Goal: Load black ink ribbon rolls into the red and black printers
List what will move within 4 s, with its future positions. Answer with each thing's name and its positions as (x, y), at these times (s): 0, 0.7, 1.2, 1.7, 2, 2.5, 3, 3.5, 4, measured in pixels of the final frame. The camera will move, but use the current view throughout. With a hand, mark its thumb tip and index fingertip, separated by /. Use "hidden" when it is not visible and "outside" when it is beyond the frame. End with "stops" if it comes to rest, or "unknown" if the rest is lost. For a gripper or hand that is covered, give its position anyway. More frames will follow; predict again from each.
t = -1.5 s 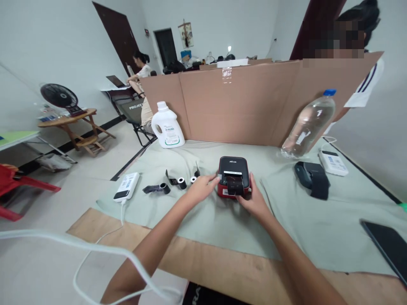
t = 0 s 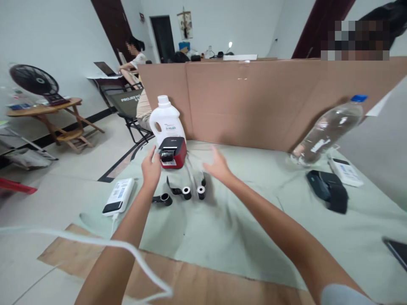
small black printer: (327, 189) (321, 187) (245, 187) stops
left hand: (160, 155)/(161, 148) (270, 255)/(275, 232) (268, 255)/(274, 238) (237, 199)/(240, 199) (233, 180)/(233, 180) (235, 180)/(233, 182) (235, 179)/(233, 182) (236, 176)/(235, 170) (237, 175)/(235, 169)
right hand: (205, 163)/(211, 146) (307, 183)/(326, 176) (236, 183)/(253, 166) (251, 175)/(252, 169) (258, 179)/(250, 173) stops

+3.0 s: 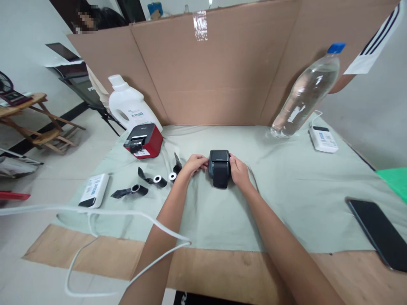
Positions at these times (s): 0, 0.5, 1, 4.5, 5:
black ribbon roll with white core: (160, 180) (160, 180) (160, 180) (217, 162) (216, 160)
left hand: (211, 160)/(208, 163) (210, 157)/(211, 151) (210, 156)/(211, 149) (221, 148)/(216, 149) (216, 155)/(214, 150)
right hand: (231, 156)/(226, 153) (231, 156)/(226, 153) (231, 156)/(226, 153) (241, 155)/(235, 154) unknown

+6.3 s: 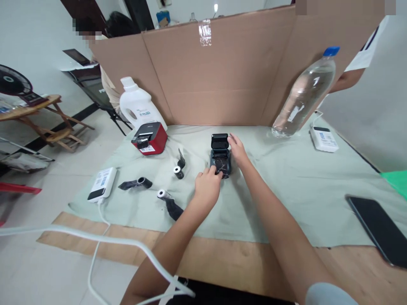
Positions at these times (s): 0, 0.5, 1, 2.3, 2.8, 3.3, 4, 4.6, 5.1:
red and black label printer: (149, 139) (149, 139) (149, 139) (149, 139) (146, 138) (200, 129) (221, 156) stops
small black printer: (221, 157) (219, 162) (219, 162) (296, 154) stops
left hand: (217, 179)/(222, 177) (216, 180)/(220, 177) (180, 193)/(185, 185) (131, 159)/(127, 152) (134, 139)/(137, 139) (182, 136)/(185, 130) (206, 162)/(207, 152) (206, 157)/(205, 161) (207, 158)/(205, 162)
right hand: (228, 137)/(227, 134) (223, 156)/(220, 146) (208, 167)/(220, 147) (191, 148)/(192, 138) (146, 149)/(161, 136) (200, 148)/(216, 121) (222, 171)/(234, 151) stops

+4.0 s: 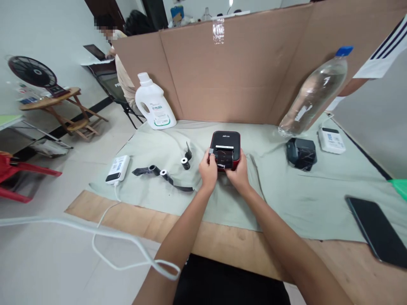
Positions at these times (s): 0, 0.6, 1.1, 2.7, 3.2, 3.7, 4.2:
left hand: (211, 154)/(213, 146) (212, 151)/(210, 154) (213, 152)/(210, 154) (220, 146)/(210, 145) (219, 148)/(210, 148) (223, 151)/(230, 148) (222, 152)/(228, 149)

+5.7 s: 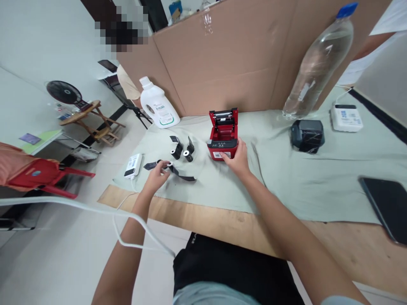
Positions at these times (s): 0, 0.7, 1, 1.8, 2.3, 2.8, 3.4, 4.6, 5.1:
red and black label printer: (223, 137) (226, 135) (225, 138) (224, 137) (222, 140) (224, 140) (224, 142) (186, 112) (168, 126)
black ribbon roll with long tail: (170, 167) (215, 133) (221, 135) (223, 142) hidden hidden hidden hidden hidden
left hand: (168, 172)/(169, 165) (216, 136)/(220, 128) (223, 136)/(229, 132) (223, 154)/(229, 151) (221, 157)/(230, 154) (217, 150)/(211, 135) (213, 149)/(209, 137) (176, 123)/(179, 116) (160, 127)/(163, 125)
right hand: (221, 153)/(235, 136) (221, 153)/(235, 136) (222, 153)/(235, 137) (239, 148)/(239, 137) (233, 121)/(232, 124) (234, 136)/(237, 123) (238, 138)/(237, 134) (187, 130)/(193, 100) unknown

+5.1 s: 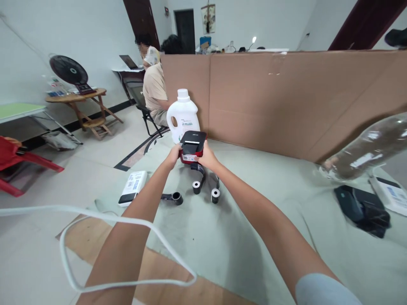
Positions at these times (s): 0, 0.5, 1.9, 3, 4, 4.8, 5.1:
small black printer: (361, 209) (361, 209) (259, 198) (262, 206) stops

